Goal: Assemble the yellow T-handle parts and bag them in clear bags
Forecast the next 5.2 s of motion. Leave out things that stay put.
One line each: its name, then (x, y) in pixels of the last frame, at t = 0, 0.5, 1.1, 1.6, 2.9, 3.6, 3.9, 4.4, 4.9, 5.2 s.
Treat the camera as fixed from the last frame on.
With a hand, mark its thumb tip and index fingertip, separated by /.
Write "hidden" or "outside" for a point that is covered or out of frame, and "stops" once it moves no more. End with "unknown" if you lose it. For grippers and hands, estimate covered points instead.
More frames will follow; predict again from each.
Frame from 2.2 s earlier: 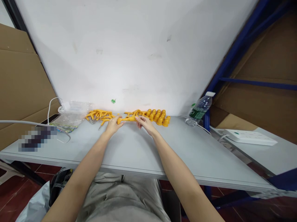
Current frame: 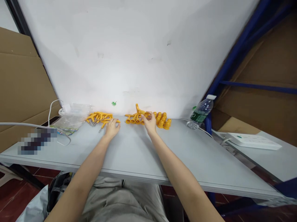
yellow T-handle corkscrew: (138, 111) (124, 112) (126, 114) stops
yellow plastic sleeve: (146, 115) (124, 117) (123, 119) stops
yellow plastic sleeve: hidden hidden hidden hidden (157, 121) (157, 122) (154, 120) (150, 120) (148, 118) (144, 120)
left hand: (118, 124)/(119, 120) (118, 124)/(120, 122) (118, 124)/(120, 122) (116, 124)/(117, 121) (112, 121)/(113, 118) (114, 120)/(117, 120) (116, 119)/(116, 115) (119, 122)/(117, 116) (118, 123)/(120, 122) (117, 120)/(117, 118)
right hand: (141, 114)/(146, 112) (124, 119)/(121, 115) (123, 121)/(122, 121) (130, 119)/(128, 112) (159, 125)/(159, 120) (157, 126)/(158, 124) (155, 123)/(156, 119) (150, 122)/(151, 118) (148, 121)/(149, 117) (144, 122)/(144, 118)

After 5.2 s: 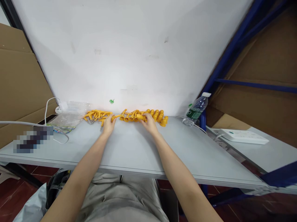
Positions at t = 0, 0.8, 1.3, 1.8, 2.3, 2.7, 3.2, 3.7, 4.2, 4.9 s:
yellow plastic sleeve: (141, 117) (136, 120) (135, 120) (135, 120) (131, 120) (132, 120) (133, 120) (132, 119) stops
left hand: (115, 118)/(115, 115) (116, 121)/(117, 117) (117, 121)/(118, 117) (118, 121)/(119, 116) (120, 121)/(120, 116) stops
right hand: (141, 120)/(141, 116) (138, 123)/(136, 117) (136, 123)/(135, 117) (135, 122)/(135, 117) (134, 121)/(133, 119) (136, 115)/(135, 125) (137, 114)/(136, 125) (134, 121)/(133, 117) (133, 121)/(132, 118) (133, 119)/(132, 121)

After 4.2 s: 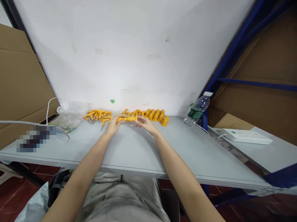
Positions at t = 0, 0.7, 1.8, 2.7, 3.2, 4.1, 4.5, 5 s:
yellow T-handle corkscrew: (120, 119) (120, 119) (120, 119) (121, 120) (119, 107) (122, 112) stops
yellow plastic sleeve: (131, 119) (130, 119) (131, 119) (131, 118) (123, 111) (120, 116) (118, 117) (117, 118)
left hand: (122, 120)/(122, 117) (123, 120)/(121, 117) (124, 121)/(123, 117) (121, 118)/(117, 111) (111, 120)/(110, 116) (112, 121)/(112, 116) (111, 123)/(111, 120) (112, 125)/(112, 122)
right hand: (134, 121)/(133, 118) (134, 118)/(133, 121) (133, 120)/(132, 117) (134, 114)/(134, 117) (120, 113)/(120, 108) (123, 117)/(123, 117) (126, 117)/(124, 117) (117, 120)/(115, 117)

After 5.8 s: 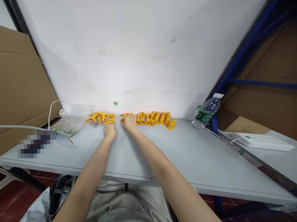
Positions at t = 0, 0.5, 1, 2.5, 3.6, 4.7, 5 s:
yellow T-handle corkscrew: (108, 123) (113, 127) (115, 128) (122, 123) (126, 124) stops
yellow plastic sleeve: (171, 125) (169, 119) (169, 123) (141, 122) (139, 124) stops
left hand: (114, 128)/(115, 125) (114, 127)/(118, 121) (110, 130)/(113, 126) (120, 126)/(123, 122) (126, 126)/(127, 122) stops
right hand: (126, 120)/(124, 118) (165, 118)/(166, 113) (166, 125)/(169, 121) (143, 124)/(138, 120) (139, 125)/(135, 119) (141, 116)/(144, 127) (140, 124)/(139, 120)

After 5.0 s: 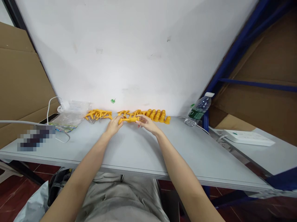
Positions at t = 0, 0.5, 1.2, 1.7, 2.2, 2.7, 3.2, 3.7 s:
yellow T-handle corkscrew: (122, 120) (121, 120) (121, 120) (121, 120) (121, 120) (122, 120) (121, 119) (142, 109)
yellow plastic sleeve: (134, 119) (133, 120) (131, 119) (133, 120) (133, 119) (134, 120) (132, 120) (149, 113)
left hand: (122, 122)/(124, 118) (123, 123)/(123, 119) (123, 123)/(122, 119) (124, 123)/(122, 119) (124, 122)/(122, 118) (124, 123)/(123, 118) (122, 122)/(123, 117) (103, 121)/(102, 119)
right hand: (135, 121)/(135, 117) (135, 115)/(139, 123) (133, 121)/(133, 120) (130, 123)/(133, 124) (131, 122)/(130, 118) (131, 122)/(135, 124) (132, 122)/(130, 119) (145, 114)/(144, 109)

